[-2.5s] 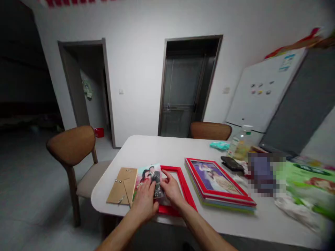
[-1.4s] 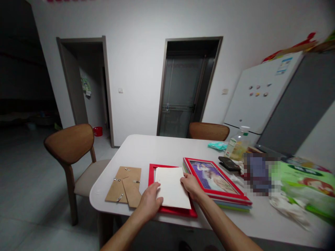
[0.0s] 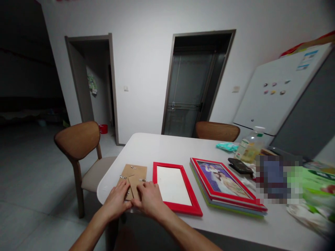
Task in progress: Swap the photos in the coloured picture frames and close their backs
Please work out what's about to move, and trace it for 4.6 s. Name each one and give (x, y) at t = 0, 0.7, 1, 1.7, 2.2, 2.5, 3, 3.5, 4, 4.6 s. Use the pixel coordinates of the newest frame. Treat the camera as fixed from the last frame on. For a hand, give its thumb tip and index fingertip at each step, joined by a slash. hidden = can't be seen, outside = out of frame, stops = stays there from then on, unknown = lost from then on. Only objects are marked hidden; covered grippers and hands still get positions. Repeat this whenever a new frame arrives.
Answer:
brown frame backing board: (132, 182) (136, 171) (159, 176) (171, 184) stops
left hand: (130, 202)/(131, 185) (133, 193)/(136, 172) (159, 194)/(157, 175) (172, 201)/(171, 198) (171, 214)/(167, 195) (170, 212)/(166, 198) (169, 210)/(165, 198) (168, 212)/(165, 196) (167, 210)/(167, 192) (166, 209)/(166, 194)
right hand: (136, 198)/(139, 189) (147, 184)/(146, 167) (172, 186)/(166, 174) (183, 198)/(178, 192) (173, 206)/(171, 205) (179, 193)/(174, 186) (181, 182)/(179, 183) (183, 183)/(178, 176) (161, 181)/(155, 177) (159, 175)/(156, 175)

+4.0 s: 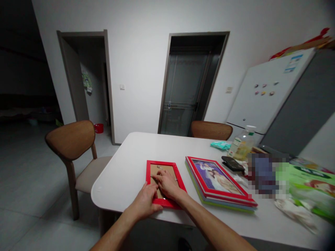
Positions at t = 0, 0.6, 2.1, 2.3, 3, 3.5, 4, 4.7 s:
red picture frame (red-dress couple): (165, 183) (165, 183) (165, 183) (168, 189) (233, 172) (216, 174) (169, 156) (175, 163)
couple photo with white backing sheet: hidden hidden hidden hidden (223, 170) (213, 171) (169, 154) hidden
brown frame backing board: (163, 180) (163, 180) (163, 180) (166, 187) hidden hidden hidden hidden
red picture frame (purple wedding photo): (217, 178) (217, 178) (217, 178) (217, 178) (217, 178) (216, 187) (169, 166) (180, 156)
stack of blue and green frames: (219, 200) (219, 200) (219, 200) (219, 200) (219, 200) (213, 197) (167, 174) (171, 174)
left hand: (163, 209)/(162, 191) (161, 208)/(162, 193) (173, 226)/(170, 202) (171, 216)/(171, 203) (212, 184)/(208, 172) (202, 198)/(196, 179) (154, 173)/(156, 162) (178, 149)/(159, 127)
right hand: (157, 180)/(151, 177) (155, 174)/(152, 174) (167, 165)/(165, 166) (179, 168)/(177, 166) (233, 171)/(228, 166) (229, 181)/(221, 179) unknown

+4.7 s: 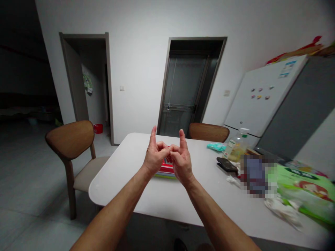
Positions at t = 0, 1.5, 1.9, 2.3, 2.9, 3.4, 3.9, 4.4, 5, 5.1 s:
red picture frame (red-dress couple): (167, 162) (163, 161) (189, 178) (174, 205) (169, 209) (168, 209) (167, 209) (167, 207) (166, 202) (167, 203)
brown frame backing board: hidden hidden hidden (175, 201) (169, 206) (166, 207) (166, 207) (164, 206) (165, 200) (165, 201)
left hand: (170, 149)/(154, 128) (160, 168)/(161, 172) (181, 198)/(187, 187) (188, 241)/(193, 220) outside/(187, 233) (154, 205)/(154, 190) (151, 201)/(154, 190) (150, 200)/(154, 187) (149, 195)/(153, 183) (149, 195)/(153, 183)
right hand: (169, 153)/(181, 132) (162, 177)/(161, 171) (201, 168)/(200, 161) (191, 194)/(188, 183) (184, 200)/(179, 189) (179, 197)/(175, 192) (153, 195)/(151, 196) (164, 183)/(162, 183) (168, 217)/(161, 211) (168, 221)/(162, 217)

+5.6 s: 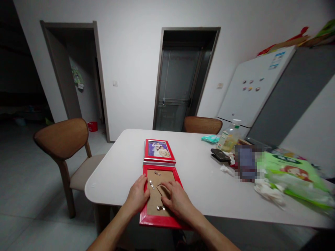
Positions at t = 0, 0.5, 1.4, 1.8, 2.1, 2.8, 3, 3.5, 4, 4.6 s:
red picture frame (red-dress couple): (163, 196) (166, 200) (169, 194) (169, 191) (171, 194) (172, 197) stops
couple photo with white backing sheet: hidden hidden (167, 191) (166, 182) (153, 177) (145, 191) (145, 191) (145, 191) (143, 183) (164, 184)
brown frame backing board: (162, 193) (158, 186) (124, 186) (119, 185) stops
left hand: (148, 189)/(150, 178) (150, 181)/(150, 181) (122, 177)/(121, 170) (185, 209)/(182, 183) (155, 187)/(156, 171) (131, 199)/(134, 187) (139, 199)/(143, 189) (152, 215)/(148, 189) (139, 200)/(147, 184) (151, 188)/(148, 177)
right hand: (165, 197)/(161, 185) (163, 188)/(159, 176) (182, 182)/(181, 169) (178, 175)/(181, 163) (181, 179)/(181, 168) (184, 183)/(183, 177) (184, 184)/(183, 178) (158, 186)/(156, 178) (153, 177)/(151, 180) (175, 179)/(174, 172)

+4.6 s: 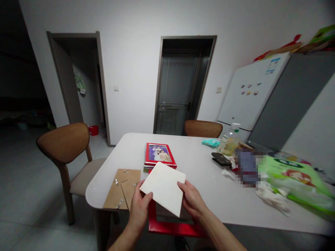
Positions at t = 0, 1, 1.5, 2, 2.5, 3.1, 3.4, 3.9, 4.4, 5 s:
couple photo with white backing sheet: (164, 188) (172, 197) (171, 200) (171, 199) (171, 199) hidden hidden hidden hidden hidden
brown frame backing board: (124, 189) (124, 189) (124, 189) (124, 187) (161, 197) (171, 198) stops
left hand: (152, 192)/(149, 181) (163, 223)/(161, 198) (148, 222)/(148, 196) (112, 208)/(119, 193) (161, 225)/(160, 203) (170, 224)/(168, 204) (171, 244)/(167, 213) (172, 240)/(167, 215) (172, 239)/(167, 215) (172, 242)/(166, 215)
right hand: (176, 183)/(175, 175) (178, 185)/(174, 180) (174, 185)/(176, 175) (127, 212)/(127, 192) (180, 220)/(171, 197) (182, 210)/(177, 201) (185, 196)/(182, 194) (183, 203)/(179, 199) (178, 222)/(171, 219) (162, 197)/(159, 196)

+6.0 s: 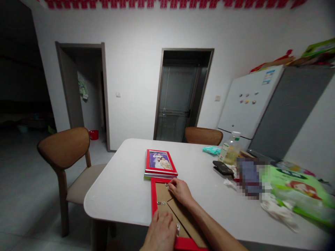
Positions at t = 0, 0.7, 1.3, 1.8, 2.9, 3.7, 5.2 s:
red picture frame (red-dress couple): (174, 213) (172, 212) (181, 188) (211, 197) stops
red picture frame (purple wedding photo): (160, 161) (160, 161) (160, 161) (160, 161) (159, 162) (172, 208) (166, 210)
left hand: outside/(177, 226) outside/(181, 222) (186, 213)/(183, 207) (204, 219)/(195, 193) (157, 175)/(156, 177) (185, 242)/(195, 226) (156, 227)/(159, 225)
right hand: (170, 183)/(169, 187) (166, 179)/(167, 176) (180, 198)/(172, 199) (218, 189)/(215, 184) (161, 177)/(159, 172) (188, 193)/(181, 187) (162, 188)/(160, 189)

